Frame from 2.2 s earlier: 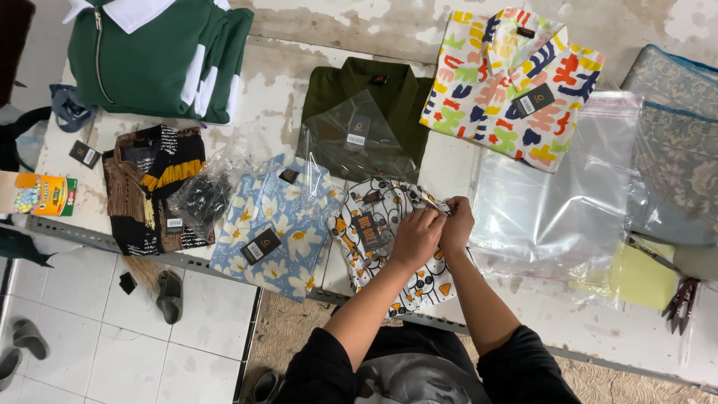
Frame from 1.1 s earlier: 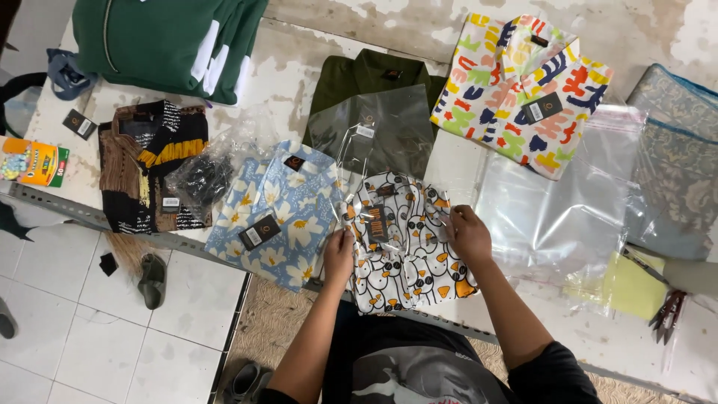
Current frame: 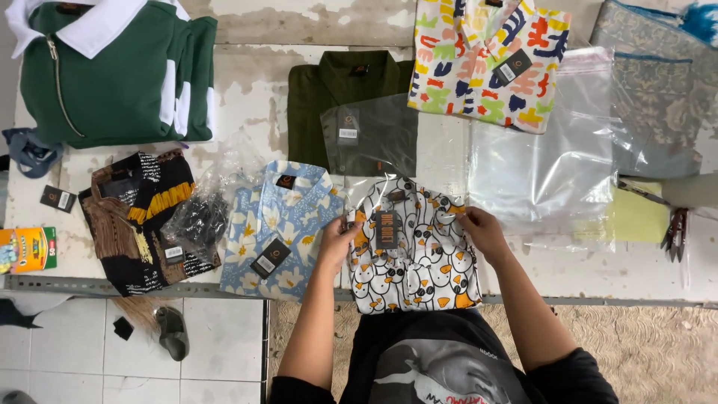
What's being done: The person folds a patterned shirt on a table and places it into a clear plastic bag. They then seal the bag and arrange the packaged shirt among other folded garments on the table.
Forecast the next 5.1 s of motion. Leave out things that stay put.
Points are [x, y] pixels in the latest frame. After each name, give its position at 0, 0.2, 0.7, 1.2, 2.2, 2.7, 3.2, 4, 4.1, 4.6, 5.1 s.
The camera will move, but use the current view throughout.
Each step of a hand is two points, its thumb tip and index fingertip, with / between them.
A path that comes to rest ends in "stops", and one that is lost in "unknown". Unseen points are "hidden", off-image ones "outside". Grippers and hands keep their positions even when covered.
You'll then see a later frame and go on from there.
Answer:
white duck-print shirt: [411, 247] [411, 251] [419, 262] [417, 251] [408, 223] [406, 223] [408, 221] [401, 213] [401, 217] [402, 221] [399, 210]
clear plastic bag: [396, 171] [399, 178] [404, 202] [408, 200] [403, 187] [405, 190] [405, 189] [393, 187] [393, 191] [392, 195] [392, 189]
left hand: [362, 222]/[355, 224] [361, 232]/[352, 228] [369, 267]/[360, 257] [373, 244]/[351, 229] [396, 281]/[402, 276] [403, 286]/[405, 271] [412, 258]/[394, 241] [411, 261]/[401, 272] [414, 271]/[405, 279] [436, 287]/[411, 269] [434, 282]/[415, 263]
right hand: [457, 214]/[456, 214] [457, 229]/[458, 223] [461, 247]/[469, 235] [468, 228]/[475, 213] [401, 308]/[417, 262] [432, 272]/[430, 262] [439, 270]/[433, 259] [435, 255]/[428, 246] [438, 263]/[431, 254] [446, 268]/[437, 258] [433, 257]/[429, 249]

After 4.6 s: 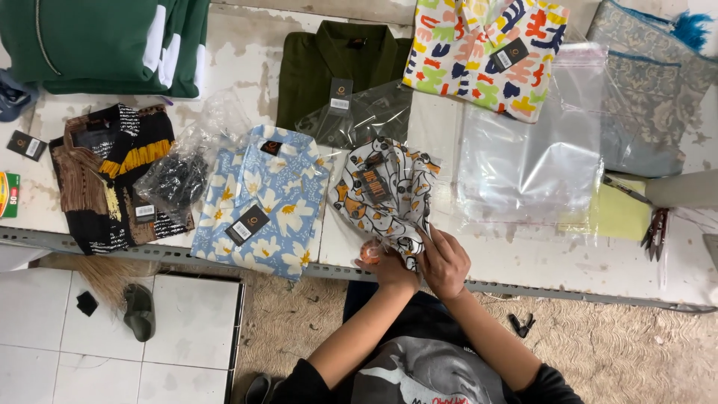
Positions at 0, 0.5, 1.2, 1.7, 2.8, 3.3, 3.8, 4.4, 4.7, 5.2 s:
white duck-print shirt: [387, 196] [385, 185] [398, 188] [405, 199] [408, 192] [409, 194] [409, 186] [408, 185] stops
clear plastic bag: [379, 168] [380, 163] [391, 174] [396, 186] [405, 190] [406, 190] [407, 184] [406, 184] [405, 187] [398, 182]
left hand: [416, 269]/[392, 250] [415, 264]/[397, 245] [428, 270]/[409, 240] [434, 279]/[412, 252] [438, 293]/[421, 267] [376, 292]/[376, 297] [399, 259]/[398, 265] [403, 268]/[392, 254] [412, 262]/[410, 259] [421, 247]/[418, 244]
right hand: [427, 242]/[419, 231] [415, 232]/[412, 224] [431, 239]/[431, 227] [416, 256]/[412, 230] [403, 262]/[390, 235] [395, 278]/[379, 255] [402, 266]/[384, 239] [392, 243]/[376, 224] [383, 241]/[366, 218] [364, 209]/[354, 195]

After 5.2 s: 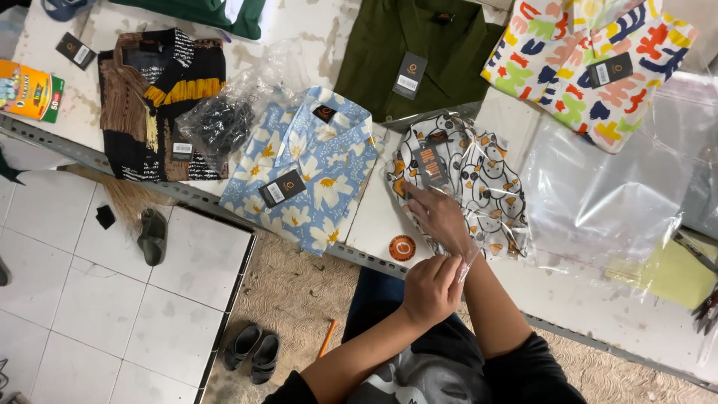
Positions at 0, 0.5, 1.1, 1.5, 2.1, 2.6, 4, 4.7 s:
white duck-print shirt: [458, 186] [459, 185] [463, 194] [446, 194] [444, 199] [438, 200] [436, 202] [442, 202]
clear plastic bag: [455, 186] [455, 185] [456, 191] [444, 192] [444, 192] [439, 190] [444, 189] [451, 186]
left hand: [465, 264]/[462, 259] [451, 281]/[448, 255] [402, 176]/[396, 180] [380, 179]/[377, 179] [378, 177]/[371, 172] [371, 179]/[356, 171] [488, 260]/[484, 260] [513, 264]/[511, 267]
right hand: [408, 204]/[400, 187] [411, 201]/[406, 187] [411, 213]/[413, 184] [420, 248]/[410, 221] [424, 279]/[405, 258] [430, 286]/[417, 258] [452, 244]/[461, 217] [450, 184]/[464, 158]

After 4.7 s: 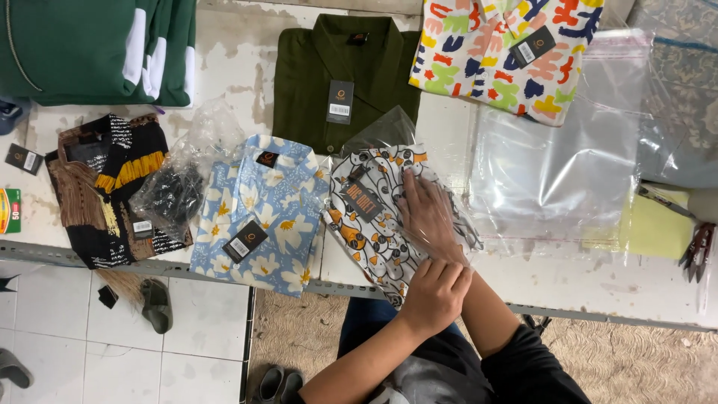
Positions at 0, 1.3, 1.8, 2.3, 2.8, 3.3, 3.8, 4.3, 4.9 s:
white duck-print shirt: [396, 218] [404, 226] [402, 213] [400, 209] [386, 199] [394, 200] [387, 202] [388, 262] [380, 288]
clear plastic bag: [396, 203] [405, 219] [404, 207] [403, 201] [391, 192] [395, 194] [390, 198] [391, 258] [387, 280]
left hand: [466, 269]/[467, 272] [386, 285]/[368, 274] [407, 307]/[407, 302] [422, 310]/[425, 308] [414, 316]/[401, 299] [391, 290]/[366, 270] [369, 287]/[365, 277] [316, 284]/[313, 258] [287, 283]/[306, 264]
right hand: [399, 199]/[406, 170] [400, 246]/[392, 214] [381, 264]/[378, 227] [386, 269]/[375, 239] [375, 260]/[367, 227] [461, 260]/[465, 247] [477, 228]/[480, 218] [499, 270]/[476, 251] [525, 264]/[497, 243]

